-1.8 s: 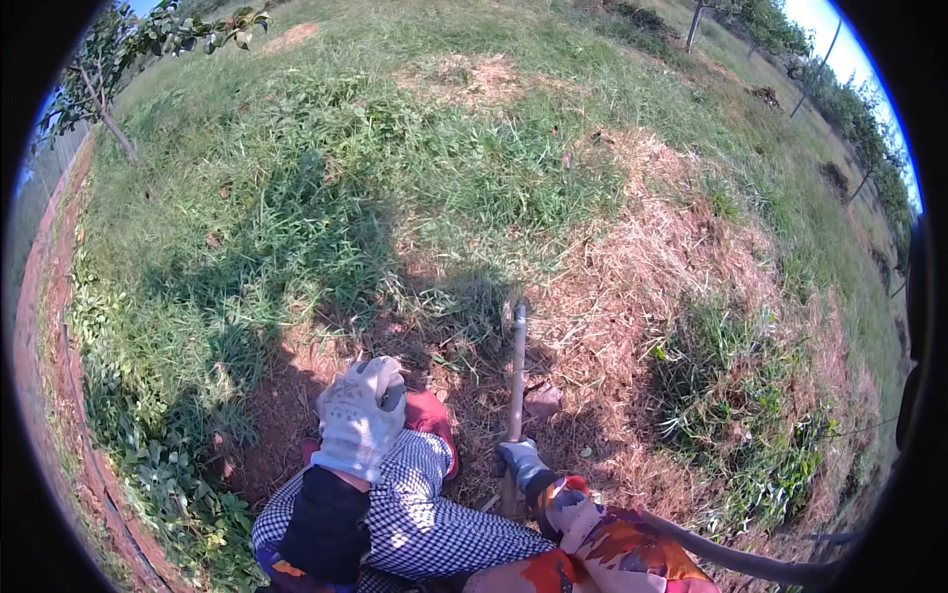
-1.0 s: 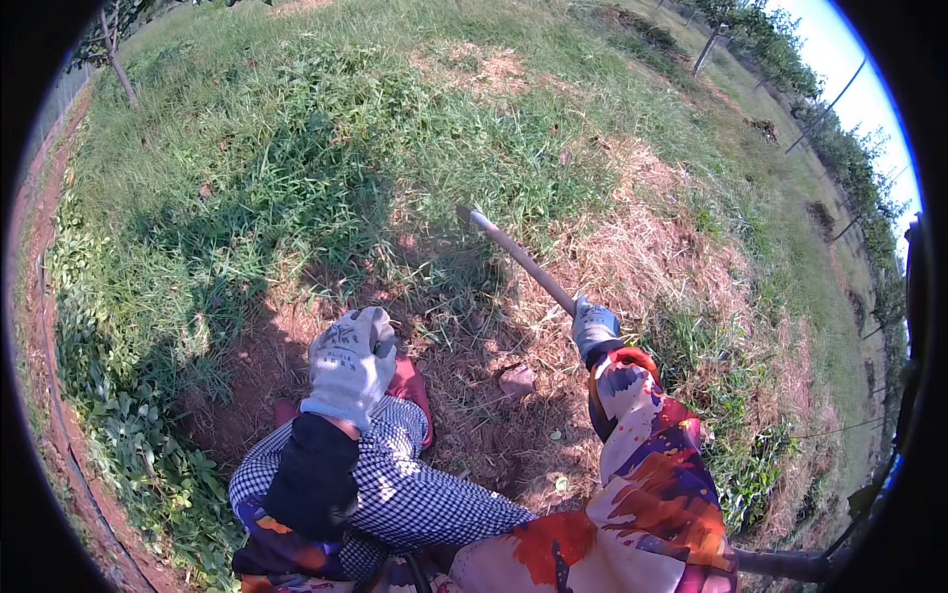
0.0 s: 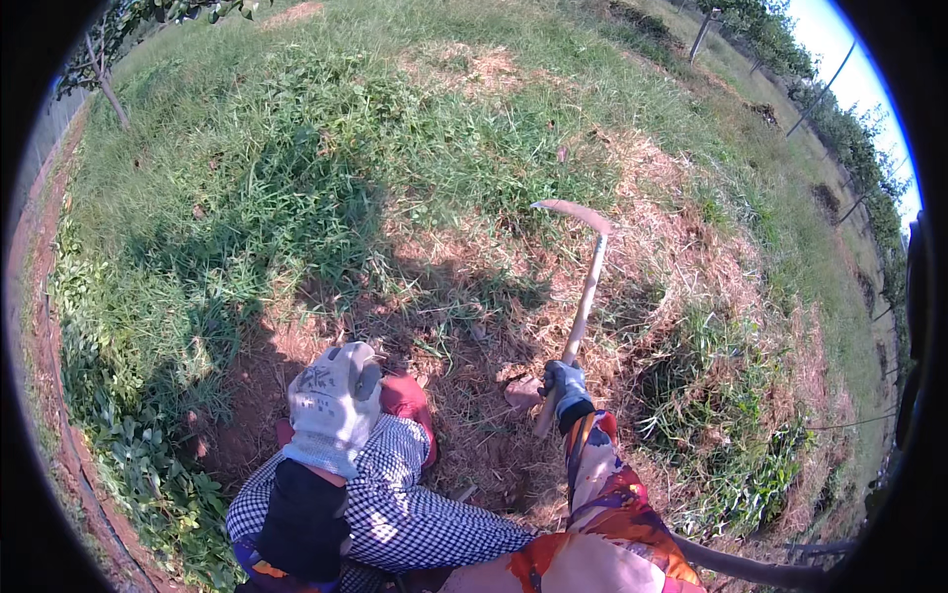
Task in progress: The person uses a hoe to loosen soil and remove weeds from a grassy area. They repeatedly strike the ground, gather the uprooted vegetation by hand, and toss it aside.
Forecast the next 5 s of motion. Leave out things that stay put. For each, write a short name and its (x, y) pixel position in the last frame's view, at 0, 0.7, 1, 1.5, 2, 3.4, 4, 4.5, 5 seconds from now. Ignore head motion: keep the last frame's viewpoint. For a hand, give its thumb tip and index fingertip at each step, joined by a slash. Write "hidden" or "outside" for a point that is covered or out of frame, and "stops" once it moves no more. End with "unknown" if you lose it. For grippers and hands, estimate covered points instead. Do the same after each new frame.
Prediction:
wooden-handled sickle hoe: (585, 304) (536, 380) (574, 327) (604, 351) (688, 335) (588, 300) (653, 364) (654, 344) (673, 371)
left hand: (378, 375)/(376, 361) (381, 375)/(377, 355) (386, 370)/(380, 357) (374, 354)/(364, 344) (379, 355)/(370, 344) (338, 357)/(319, 334) (536, 349)/(518, 296) (465, 521)/(462, 517) (484, 559)/(487, 558)
right hand: (553, 369)/(556, 373) (533, 439)/(540, 438) (569, 422)/(576, 417) (651, 424)/(657, 414) (702, 423)/(712, 412) (656, 386)/(665, 373) (719, 392)/(728, 385) (721, 365)/(727, 358) (744, 408)/(745, 396)

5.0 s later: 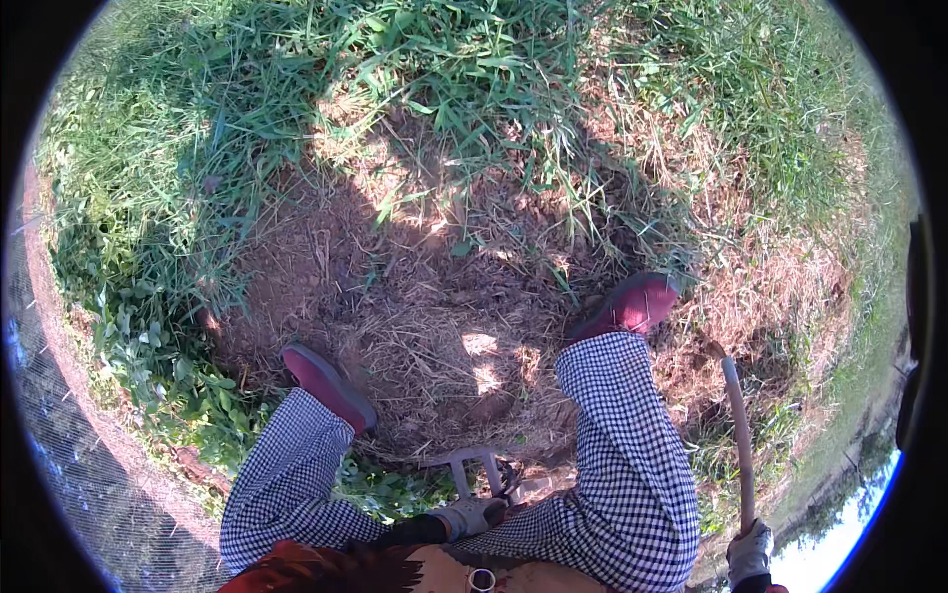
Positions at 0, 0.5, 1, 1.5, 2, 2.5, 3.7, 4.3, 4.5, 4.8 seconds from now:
wooden-handled sickle hoe: (744, 445) (757, 438) (748, 438) (759, 440) (751, 438) (699, 447) (782, 370) (717, 301) (757, 410) (766, 452)
small wooden folding stool: (480, 482) (480, 484) (494, 484) (484, 500) (479, 431) (472, 393) hidden hidden hidden hidden
left hand: (498, 520)/(499, 512) (506, 519)/(497, 490) (507, 518)/(505, 500) (508, 534)/(503, 515) (491, 473)/(481, 430) (484, 432)/(472, 380) (408, 249)/(409, 206) (72, 121)/(85, 73) unknown
right hand: (741, 540)/(750, 532) (769, 524)/(778, 513) (749, 531)/(759, 525) (767, 534)/(776, 525) (763, 532)/(774, 515) (669, 533)/(676, 527) (696, 445)/(699, 442) (708, 401)/(717, 392) (702, 478)/(716, 473) (693, 480)/(695, 481)

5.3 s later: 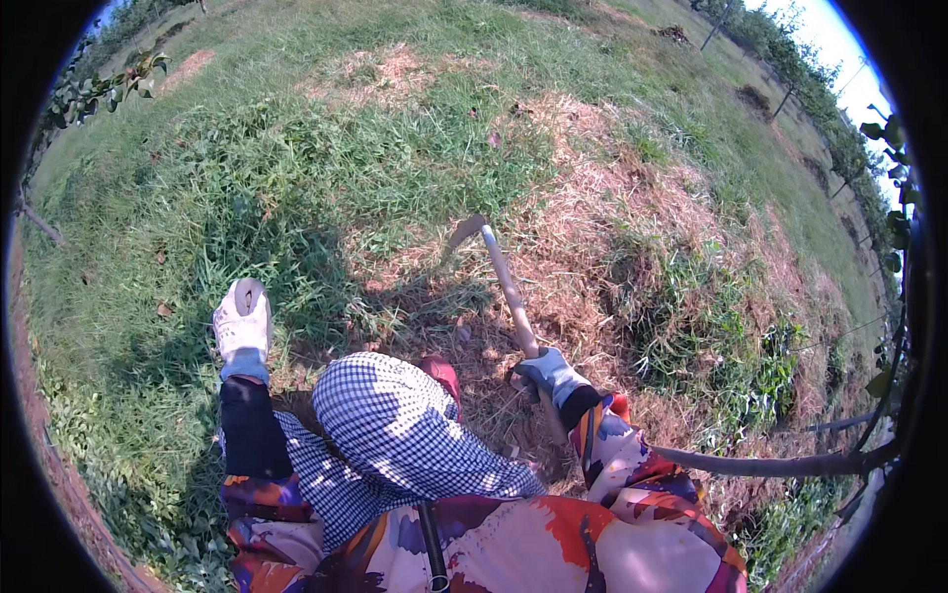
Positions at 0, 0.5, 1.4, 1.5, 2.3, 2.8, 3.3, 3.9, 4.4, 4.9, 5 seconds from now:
wooden-handled sickle hoe: (514, 304) (582, 371) (621, 302) (637, 304) (640, 344) (635, 353) (632, 358) (555, 314) (470, 303) (426, 307) (423, 303)
bunch of uprooted weeds: hidden hidden hidden hidden (461, 292) (436, 309) (405, 306) (285, 301) (345, 288) (333, 313) (331, 311)
left hand: (256, 290)/(244, 282) (274, 280)/(270, 276) (265, 295)/(258, 293) (290, 292)/(280, 288) (453, 313)/(442, 264) (441, 329)/(437, 311) (396, 299)/(408, 305) (289, 299)/(280, 306) (352, 303)/(344, 281) (325, 318)/(324, 320) (322, 320)/(322, 320)
right hand: (514, 366)/(523, 368) (639, 427)/(646, 412) (640, 377)/(651, 365) (644, 378)/(651, 372) (629, 424)/(633, 422) (614, 430)/(618, 430) (603, 435)/(608, 434) (567, 399)/(573, 396) (506, 381)/(513, 377) (461, 371)/(465, 365) (462, 371)/(466, 366)

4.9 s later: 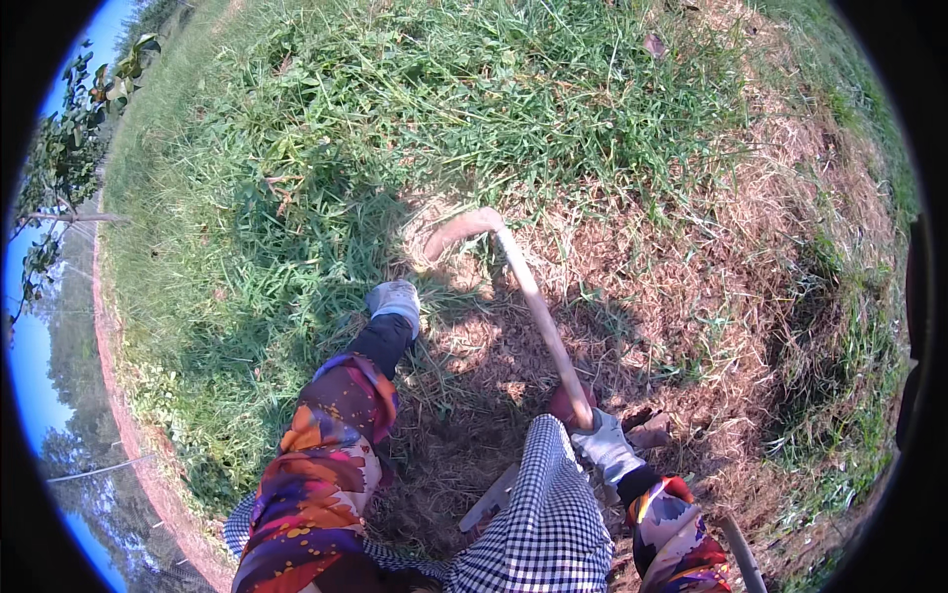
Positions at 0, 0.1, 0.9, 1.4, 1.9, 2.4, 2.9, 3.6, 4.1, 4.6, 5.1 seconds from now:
wooden-handled sickle hoe: (541, 316) (537, 309) (539, 321) (533, 314) (546, 289) (546, 323) (539, 329) (546, 312) (543, 322) (534, 328) (549, 355)
bunch of uprooted weeds: (415, 296) (410, 298) (419, 284) (410, 293) (421, 297) (421, 304) (393, 324) (454, 429) (415, 340) (416, 341) (411, 355)
left hand: (404, 302)/(404, 302) (399, 308)/(400, 305) (422, 270)/(424, 252) (409, 297)/(407, 293) (418, 305)/(413, 300) (415, 319)/(413, 313) (381, 331)/(379, 332) (434, 442)/(432, 438) (406, 340)/(401, 317) (403, 344)/(398, 331) (403, 358)/(400, 346)
right hand: (568, 428)/(576, 414) (568, 429)/(577, 416) (564, 437)/(555, 427) (566, 424)/(578, 411) (570, 415)/(578, 402) (571, 434)/(580, 424) (573, 446)/(583, 435) (584, 445)/(597, 436) (581, 446)/(591, 435) (572, 432)/(580, 417) (599, 460)/(605, 448)

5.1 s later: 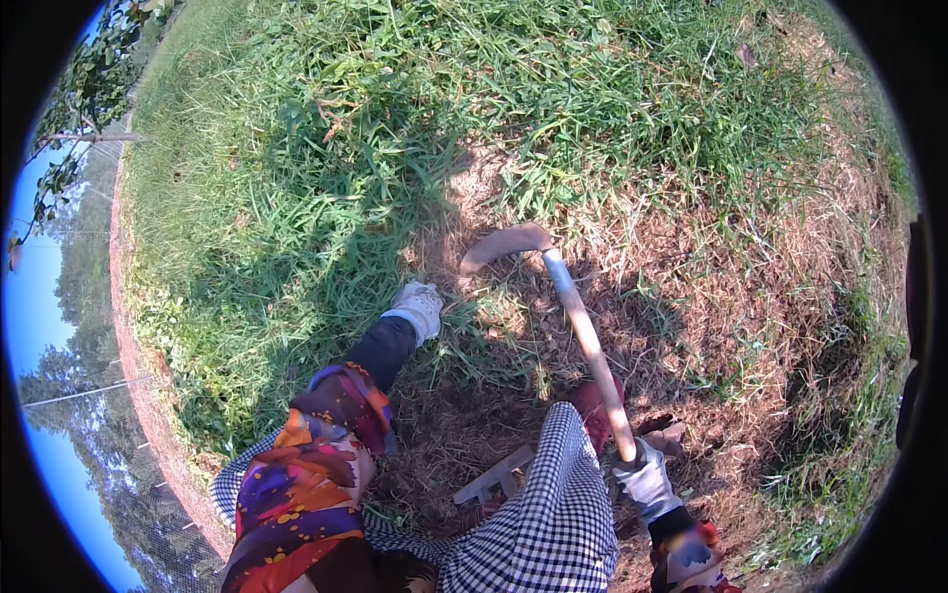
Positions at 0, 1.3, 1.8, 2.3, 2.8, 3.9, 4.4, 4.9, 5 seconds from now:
wooden-handled sickle hoe: (588, 342) (607, 318) (613, 317) (568, 257) (571, 231) (535, 309) (565, 226) (516, 225) (507, 266)
bunch of uprooted weeds: (444, 314) (510, 324) (472, 341) (417, 286) (413, 293) (408, 306) (404, 317) stops
left hand: (435, 316)/(434, 303) (488, 314)/(504, 276) (457, 334)/(456, 323) (400, 294)/(399, 290) (402, 296)/(399, 293) (398, 315)/(396, 311) (397, 325)/(390, 322) stops
right hand: (615, 460)/(623, 448) (612, 443)/(621, 441) (609, 442)/(618, 441) (580, 406)/(593, 391) (576, 380)/(585, 369) (578, 410)/(587, 397) (577, 381)/(585, 370) (536, 362)/(547, 352) (556, 386)/(565, 375)

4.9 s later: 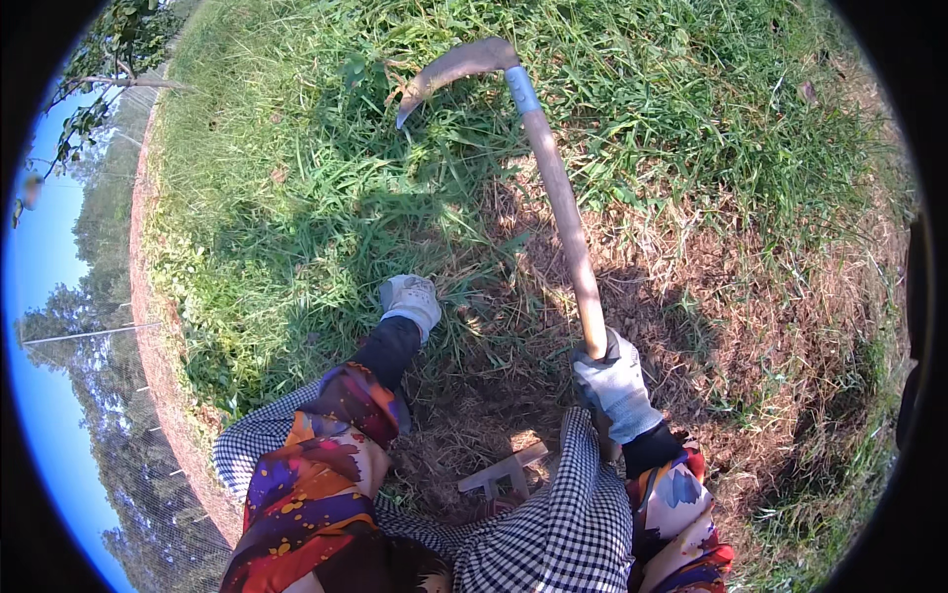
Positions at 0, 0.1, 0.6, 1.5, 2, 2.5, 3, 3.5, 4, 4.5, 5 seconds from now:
wooden-handled sickle hoe: (567, 218) (549, 258) (707, 356) (792, 470) (811, 517) (778, 540) (783, 527) (799, 482) (820, 325) (737, 291) (763, 244)
bunch of uprooted weeds: (432, 299) (429, 298) (410, 336) (539, 374) (394, 110) (725, 169) hidden hidden hidden hidden hidden
left hand: (424, 305)/(416, 301) (423, 304)/(414, 300) (410, 341)/(389, 331) (540, 385)/(528, 361) (466, 97)/(459, 87) (738, 197)/(700, 158) (812, 543)/(839, 502) (404, 231)/(405, 232) (711, 373)/(714, 338) (628, 339)/(624, 310) (662, 286)/(649, 257)
right hand: (570, 360)/(581, 352) (583, 387)/(593, 376) (676, 480)/(680, 477) (780, 577)/(790, 568) (798, 570)/(802, 567) (777, 567)/(777, 567) (775, 564)/(777, 562) (722, 556)/(726, 554) (778, 313)/(777, 318) (675, 277)/(672, 285) (709, 233)/(705, 237)

